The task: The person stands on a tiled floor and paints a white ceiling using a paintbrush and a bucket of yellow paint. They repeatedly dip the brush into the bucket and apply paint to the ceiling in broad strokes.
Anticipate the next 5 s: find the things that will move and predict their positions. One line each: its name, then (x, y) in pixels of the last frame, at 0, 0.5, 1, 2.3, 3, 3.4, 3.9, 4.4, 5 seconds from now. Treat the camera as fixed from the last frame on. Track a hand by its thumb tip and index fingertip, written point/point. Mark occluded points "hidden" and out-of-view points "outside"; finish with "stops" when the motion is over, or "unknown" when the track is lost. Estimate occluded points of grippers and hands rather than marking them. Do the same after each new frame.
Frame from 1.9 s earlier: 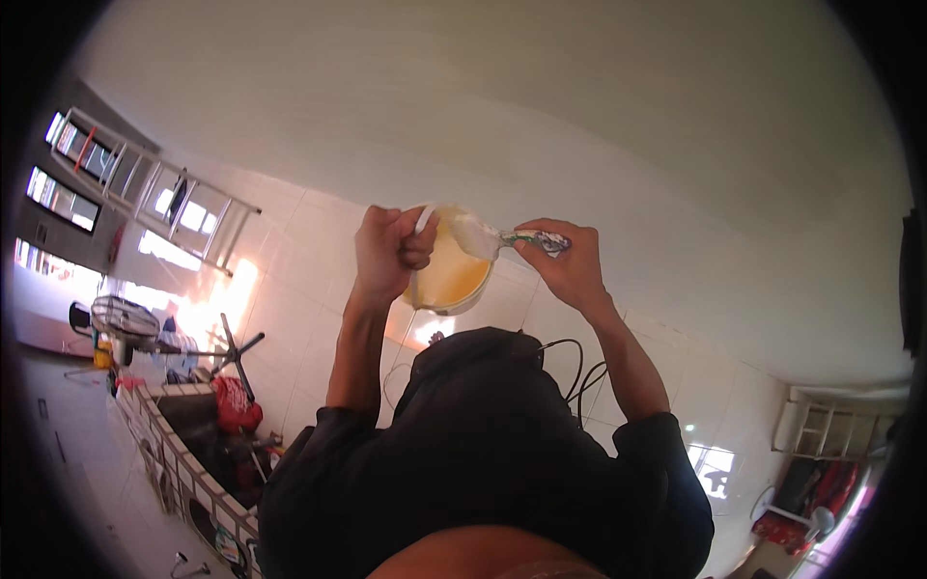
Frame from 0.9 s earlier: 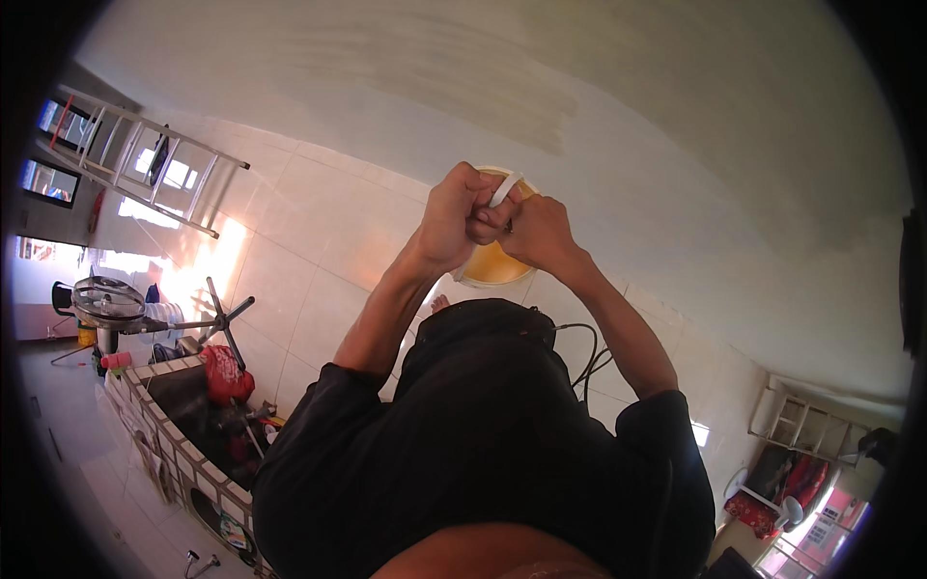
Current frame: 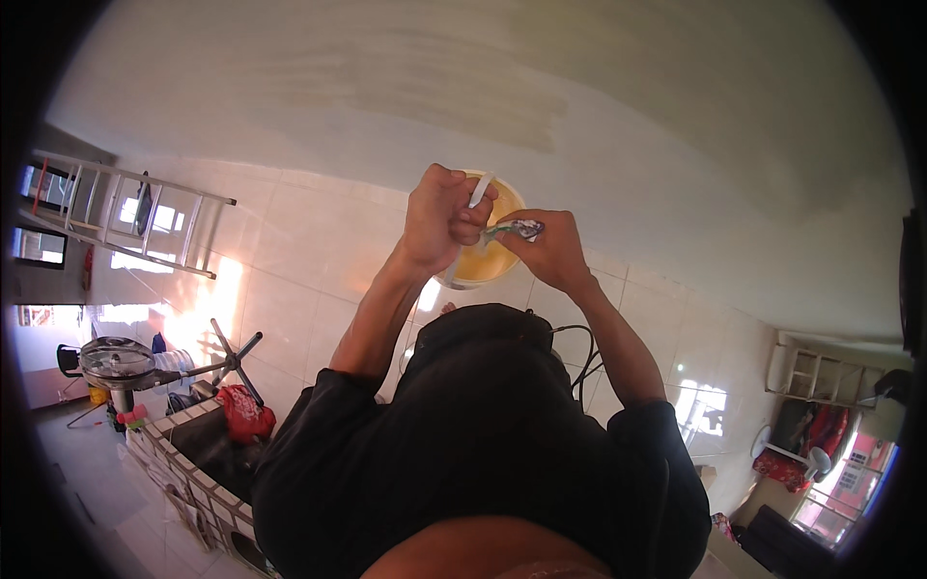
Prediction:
white bucket of yellow paint: (481, 236) (489, 242) (509, 241) (461, 224) (429, 226) (383, 223) (368, 234) (372, 224) (367, 234)
paintbrush with green handle: (500, 229) (500, 204) (503, 237) (629, 174) (642, 158) (499, 105) (699, 210) (475, 104) (698, 213)
left hand: (454, 172)/(499, 195) (433, 180)/(483, 200) (439, 174)/(490, 194) (377, 158)/(427, 178) (323, 170)/(375, 184) (285, 175)/(336, 187) (262, 192)/(315, 195) (264, 182)/(316, 190) (267, 193)/(315, 198)
right hand: (505, 241)/(507, 230) (514, 226)/(510, 209) (517, 243)/(507, 228) (637, 200)/(641, 189) (631, 169)/(645, 167) (499, 126)/(509, 112) (692, 215)/(698, 216) (470, 125)/(485, 111) (689, 216)/(696, 216)

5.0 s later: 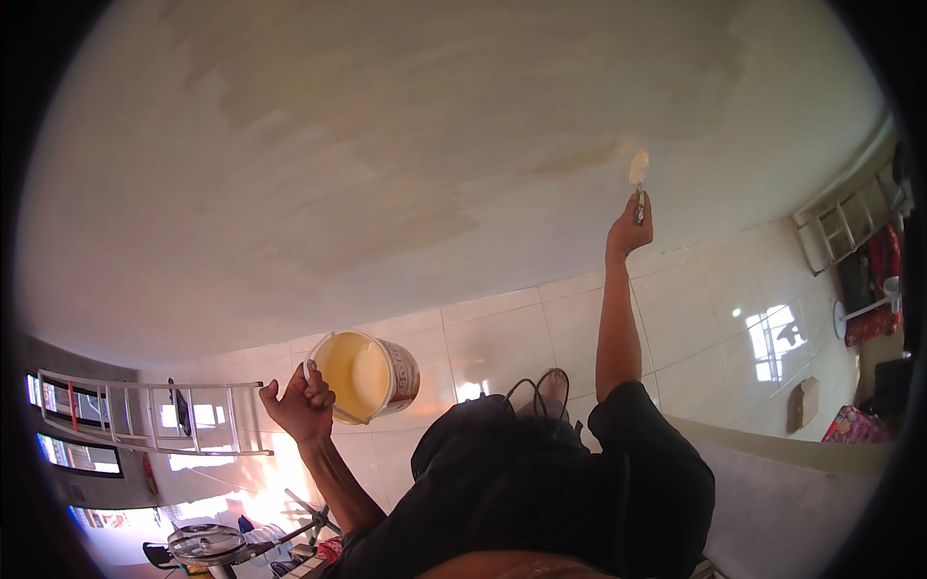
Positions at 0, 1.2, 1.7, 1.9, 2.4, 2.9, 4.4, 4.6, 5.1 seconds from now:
white bucket of yellow paint: (364, 376) (408, 359) (420, 352) (424, 353) (428, 347) (434, 341) (449, 320) (430, 330) (393, 354)
paintbrush with green handle: (639, 187) (426, 309) (450, 290) (454, 291) (457, 295) (446, 316) (545, 241) (546, 216) (629, 195)
left hand: (272, 377)/(310, 366) (339, 307)/(394, 303) (365, 280)/(415, 282) (369, 284)/(419, 286) (359, 289)/(417, 290) (359, 292)/(415, 295) (346, 302)/(398, 301) (324, 325)/(375, 319) (272, 355)/(320, 343)
right hand: (632, 196)/(639, 190) (434, 307)/(432, 296) (449, 306)/(463, 292) (456, 303)/(461, 291) (471, 302)/(462, 287) (461, 313)/(456, 304) (573, 254)/(567, 239) (561, 232)/(560, 222) (623, 206)/(627, 201)

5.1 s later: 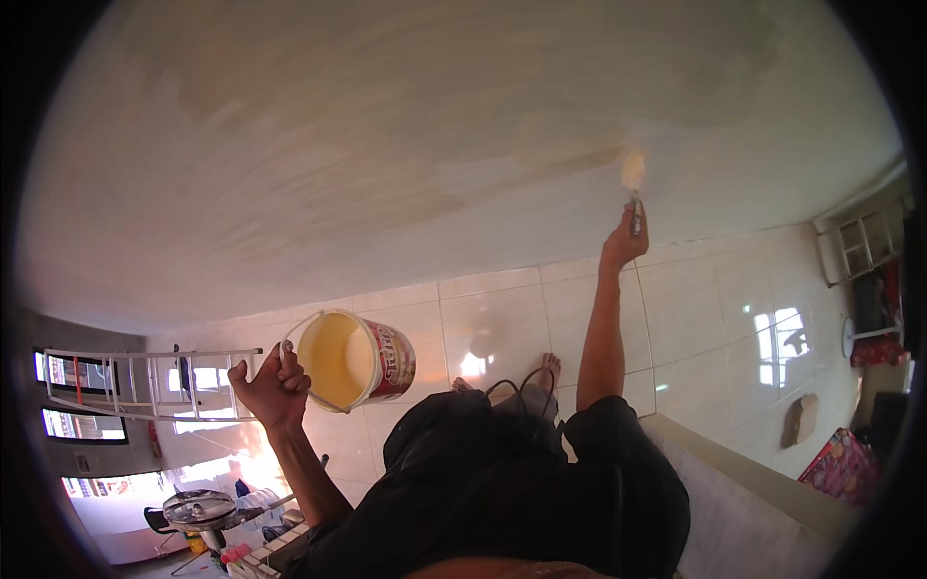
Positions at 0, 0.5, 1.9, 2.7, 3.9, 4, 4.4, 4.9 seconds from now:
white bucket of yellow paint: (355, 359) (346, 357) (347, 359) (398, 344) (396, 346) (396, 345) (384, 344) (387, 350)
paintbrush with green handle: (634, 194) (454, 213) (644, 205) (432, 297) (411, 304) (414, 303) (414, 322) (418, 308)
left hand: (237, 357)/(283, 346) (237, 359)/(280, 350) (238, 354)/(281, 345) (337, 274)/(392, 279) (320, 304)/(377, 304) (318, 307)/(374, 305) (314, 304)/(367, 305) (327, 311)/(381, 309)
right hand: (626, 206)/(632, 200) (464, 234)/(468, 216) (642, 221)/(650, 214) (438, 299)/(443, 289) (428, 315)/(432, 307) (434, 318)/(429, 304) (416, 325)/(424, 319) (431, 318)/(429, 306)

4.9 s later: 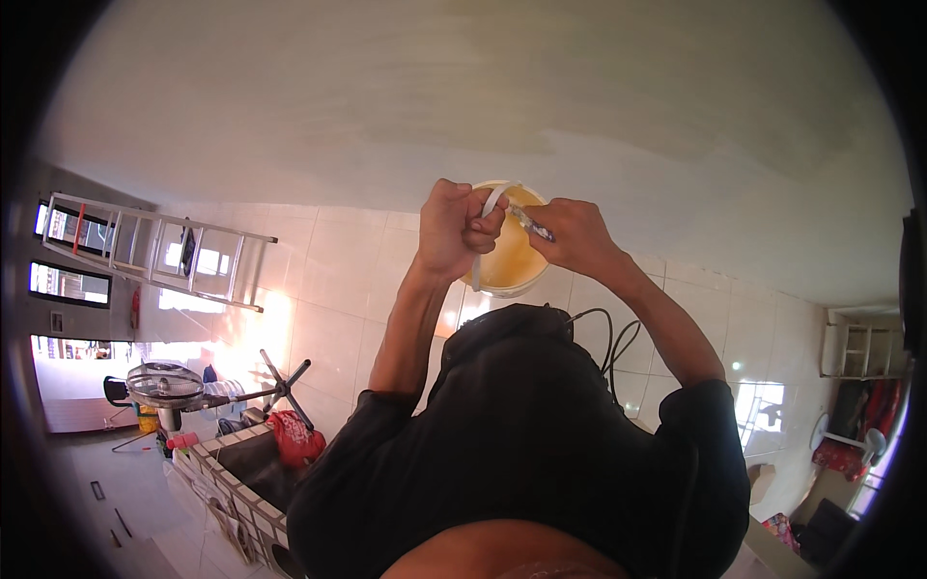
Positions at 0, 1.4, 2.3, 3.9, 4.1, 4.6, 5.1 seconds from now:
white bucket of yellow paint: (503, 243) (499, 243) (472, 232) (411, 255) (417, 251) (428, 244) (449, 235)
paintbrush with green handle: (526, 220) (526, 243) (621, 187) (549, 176) (503, 173) (691, 213) (606, 189)
left hand: (459, 183)/(507, 203) (453, 176)/(502, 198) (367, 192)/(414, 204) (329, 214)/(361, 228) (333, 210)/(367, 225) (347, 204)/(380, 218) (376, 196)/(415, 205)
right hand: (536, 233)/(537, 222) (541, 253)/(540, 239) (628, 205)/(630, 196) (535, 192)/(551, 184) (503, 191)/(514, 176) (685, 225)/(692, 221) (635, 197)/(629, 189)

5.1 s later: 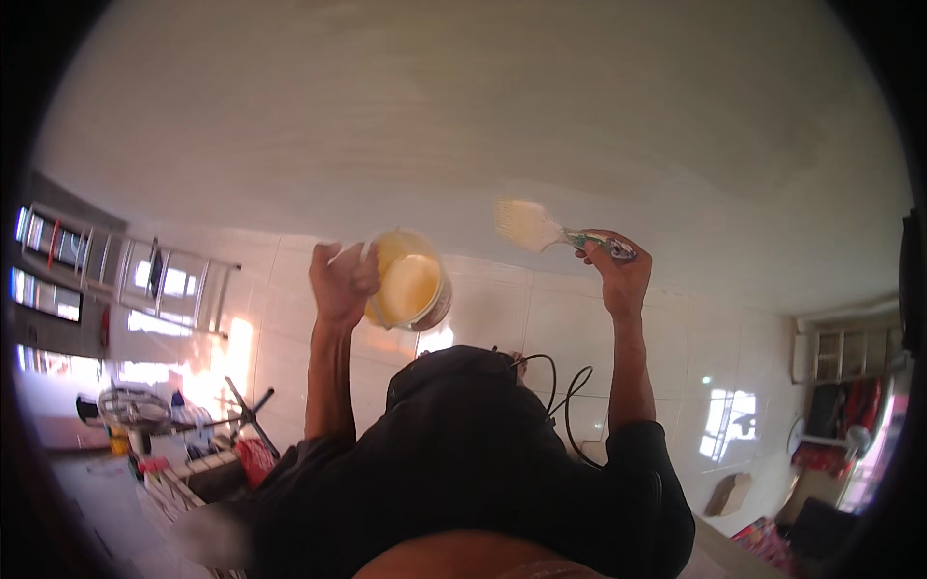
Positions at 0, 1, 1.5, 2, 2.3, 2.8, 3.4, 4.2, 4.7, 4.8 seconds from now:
white bucket of yellow paint: (406, 282) (453, 292) (441, 287) (441, 282) (444, 286) (447, 287) (449, 291) (458, 277) (419, 281) (413, 280)
paintbrush with green handle: (563, 234) (490, 254) (481, 256) (459, 281) (462, 265) (463, 273) (471, 264) (530, 265) (550, 237) (541, 233)
left hand: (333, 242)/(372, 252) (429, 185)/(474, 229) (409, 198)/(456, 238) (400, 193)/(450, 237) (403, 205)/(454, 243) (401, 211)/(450, 248) (405, 216)/(452, 256) (376, 201)/(420, 245) (325, 230)/(372, 256) (321, 230)/(367, 258)
right hand: (593, 243)/(586, 234) (489, 263)/(494, 257) (485, 268)/(485, 252) (472, 279)/(474, 277) (472, 274)/(469, 262) (470, 278)/(472, 268) (482, 282)/(478, 263) (560, 283)/(556, 269) (562, 259)/(562, 248) (553, 257)/(554, 246)

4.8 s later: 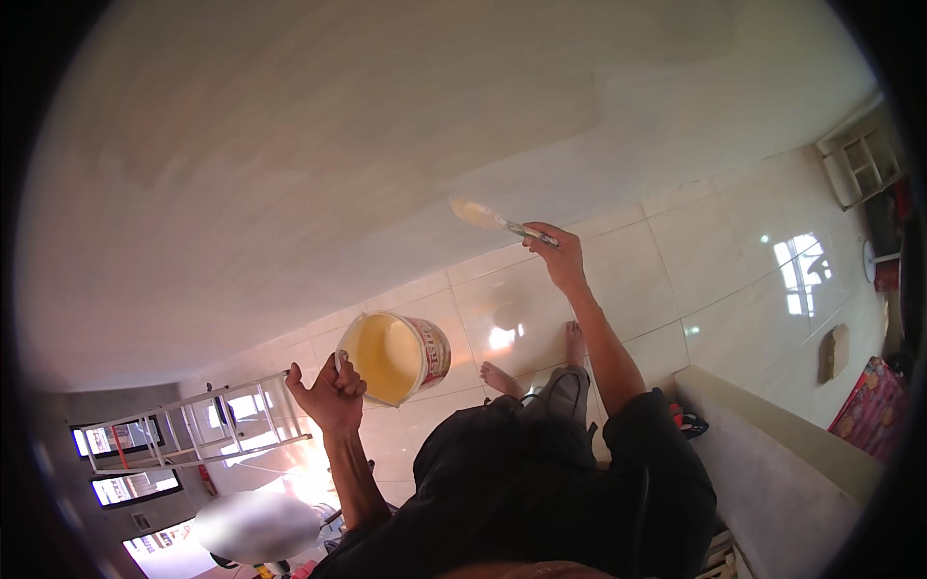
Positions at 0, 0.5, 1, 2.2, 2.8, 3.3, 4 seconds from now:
white bucket of yellow paint: (395, 356) (405, 344) stops
paintbrush with green handle: (505, 224) (481, 270) (488, 269) (512, 235) (515, 223) (541, 181) (492, 207)
left hand: (290, 363)/(343, 362) (306, 347)/(354, 348) (314, 336)/(367, 333) (310, 349)/(356, 351) stops
right hand: (531, 242)/(527, 228) (516, 280)/(510, 265) (519, 282)/(514, 265) (537, 249)/(534, 237) (535, 241)/(534, 229) (556, 198)/(558, 189) (492, 232)/(500, 219)

